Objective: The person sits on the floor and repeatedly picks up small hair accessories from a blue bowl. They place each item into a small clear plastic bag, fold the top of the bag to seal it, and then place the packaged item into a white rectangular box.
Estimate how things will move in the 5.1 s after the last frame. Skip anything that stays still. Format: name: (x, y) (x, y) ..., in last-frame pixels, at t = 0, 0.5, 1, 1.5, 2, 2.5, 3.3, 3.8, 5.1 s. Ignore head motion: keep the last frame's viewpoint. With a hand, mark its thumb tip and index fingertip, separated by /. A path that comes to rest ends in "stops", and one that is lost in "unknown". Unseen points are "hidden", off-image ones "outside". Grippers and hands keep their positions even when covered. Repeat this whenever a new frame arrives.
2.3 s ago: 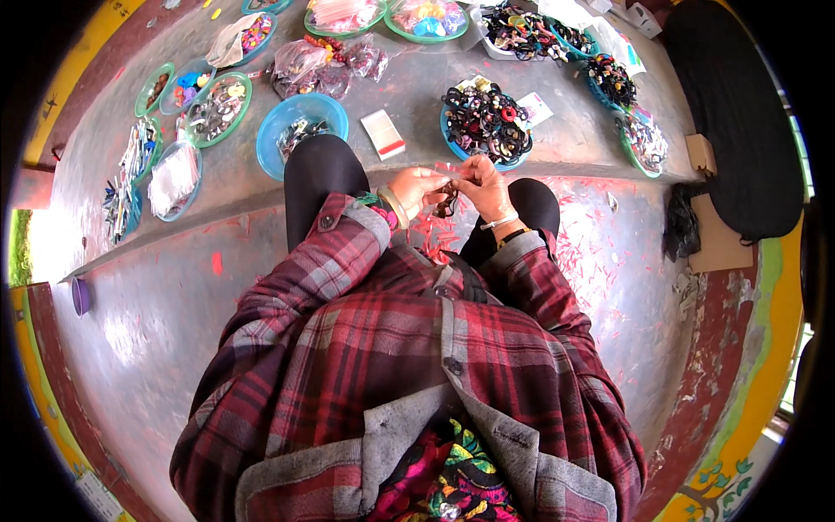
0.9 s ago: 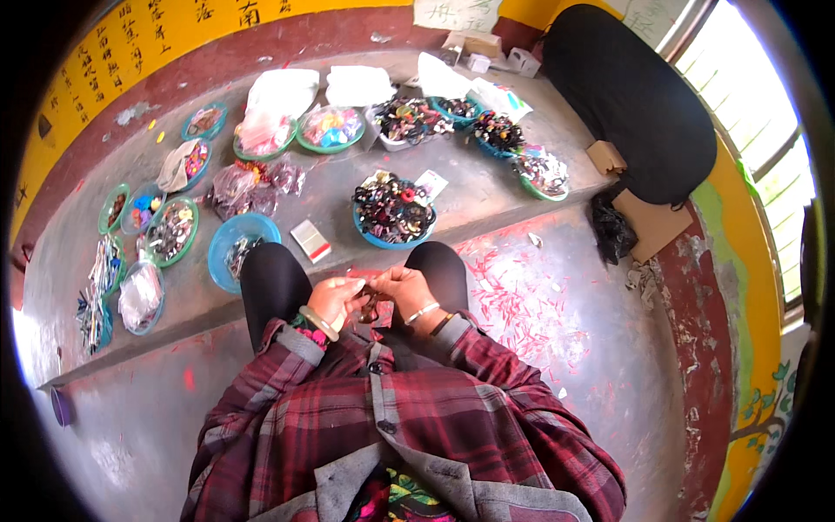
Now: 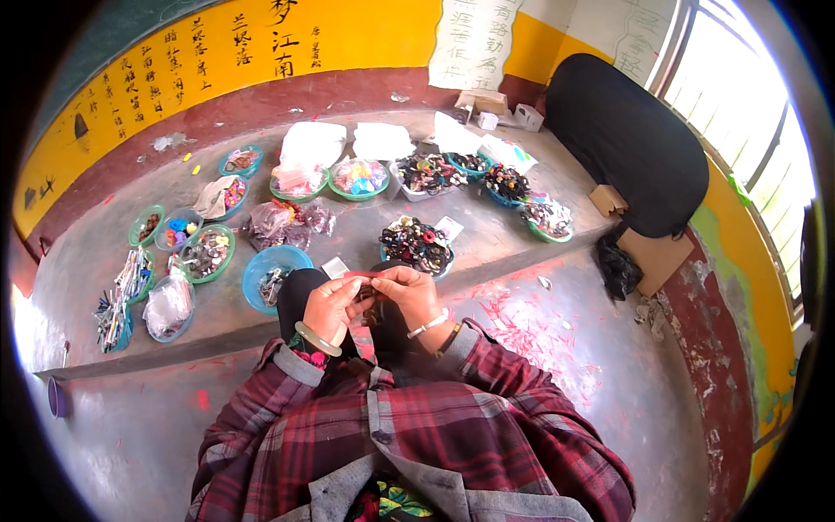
small clear bag with brown hair ties: (365, 304) (383, 287) (376, 288) (350, 298) (319, 304) (354, 303) (345, 314) stops
thin red adhesive backing strip: (361, 277) (379, 254) (365, 260) (349, 269) hidden hidden hidden hidden (349, 293)
left hand: (352, 281)/(367, 281) (369, 261)/(385, 257) (357, 269)/(370, 265) (333, 275)/(348, 272) (310, 292)/(315, 288) (350, 294)/(354, 290) (336, 298)/(339, 295) (337, 302)/(343, 297) (341, 298)/(347, 300)
right hand: (378, 279)/(380, 282) (400, 259)/(403, 266) (385, 257)/(381, 261) (369, 262)/(363, 270) (321, 281)/(315, 274) (358, 280)/(351, 277) (341, 288)/(344, 286) (346, 288)/(344, 285) (354, 287)/(355, 288)

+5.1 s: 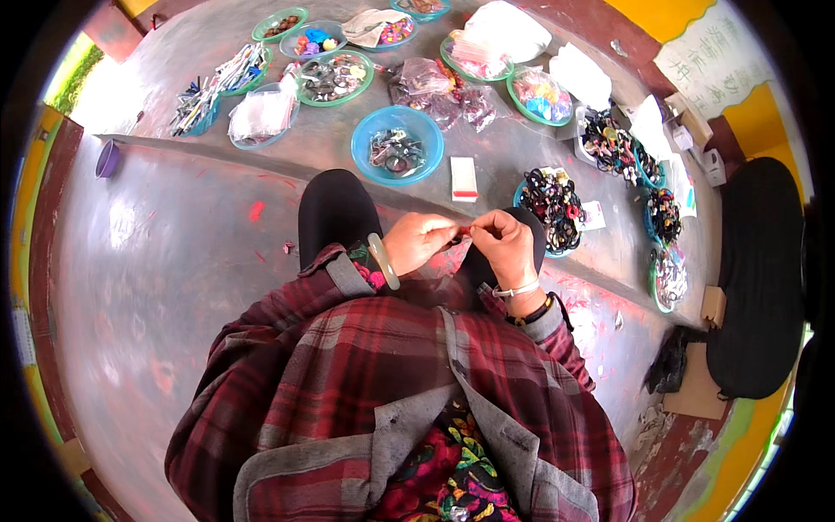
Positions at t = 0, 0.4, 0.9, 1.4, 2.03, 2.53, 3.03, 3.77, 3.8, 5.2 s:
thin red adhesive backing strip: (465, 231) (521, 243) hidden hidden hidden hidden hidden hidden hidden hidden
left hand: (453, 231)/(458, 232) (441, 215)/(454, 220) (435, 204)/(452, 212) (444, 202)/(463, 208) (452, 218)/(464, 215) (450, 221)/(461, 223) (444, 218)/(462, 222) (446, 211)/(453, 214) (447, 211)/(454, 214) (457, 220)/(462, 204)
right hand: (474, 229)/(475, 231) (538, 239)/(538, 239) (581, 317)/(590, 323) (510, 216)/(495, 209) (471, 234)/(469, 226) (471, 234)/(468, 222) (475, 238)/(470, 231) (479, 226)/(476, 208) (477, 226)/(474, 210) (471, 238)/(470, 233)

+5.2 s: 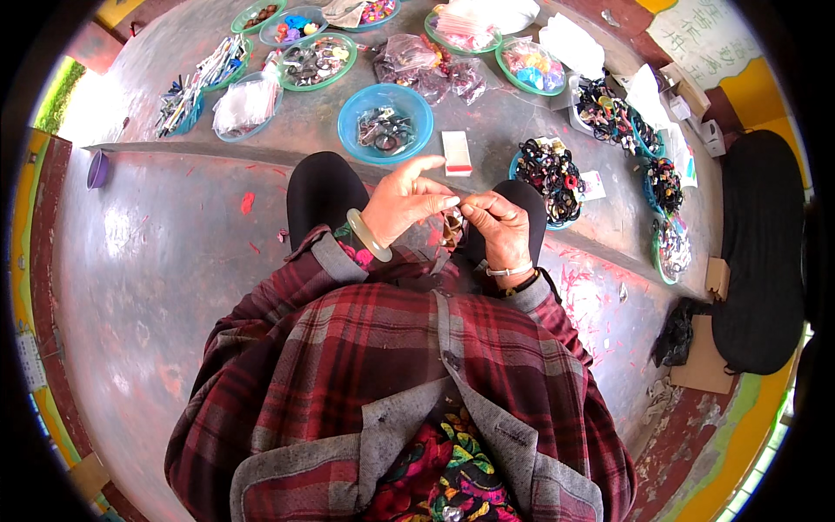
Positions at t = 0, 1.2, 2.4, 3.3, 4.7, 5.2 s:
small clear bag with brown hair ties: (451, 226) (452, 219) (454, 196) (386, 131) hidden hidden
left hand: (449, 194)/(453, 177) (442, 191)/(450, 195) (445, 205)/(452, 207) (394, 182)/(399, 189) (373, 179)/(380, 186) (372, 179)/(378, 185)
right hand: (465, 212)/(464, 207) (478, 197)/(476, 198) (463, 214)/(455, 223) (450, 217)/(440, 220) (460, 168)/(475, 174) (470, 156)/(473, 160)

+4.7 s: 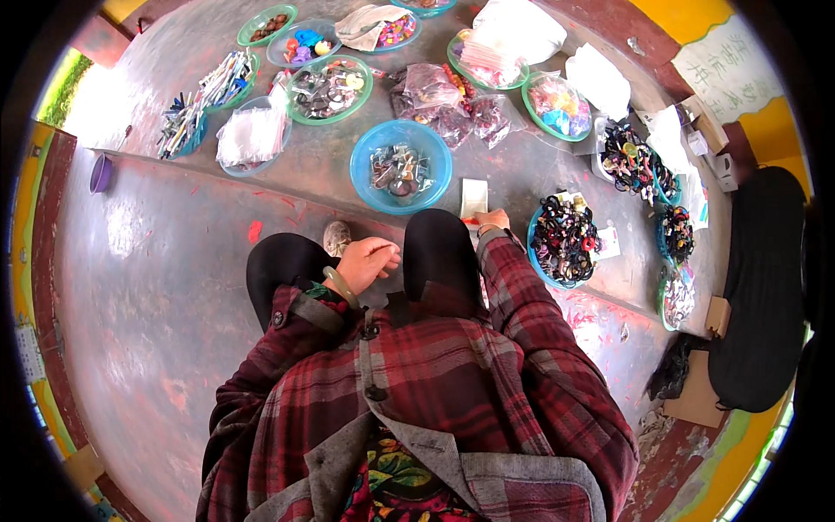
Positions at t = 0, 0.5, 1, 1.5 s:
stack of small plastic bags with red strips: (474, 202) (481, 201) (384, 259) (401, 260)
left hand: (390, 247)/(396, 251) (389, 245)/(394, 249) (393, 238)/(408, 228) (414, 235)/(424, 224)
right hand: (475, 213)/(490, 218) (487, 204)/(491, 208) (410, 261)/(410, 258) (439, 254)/(443, 260)

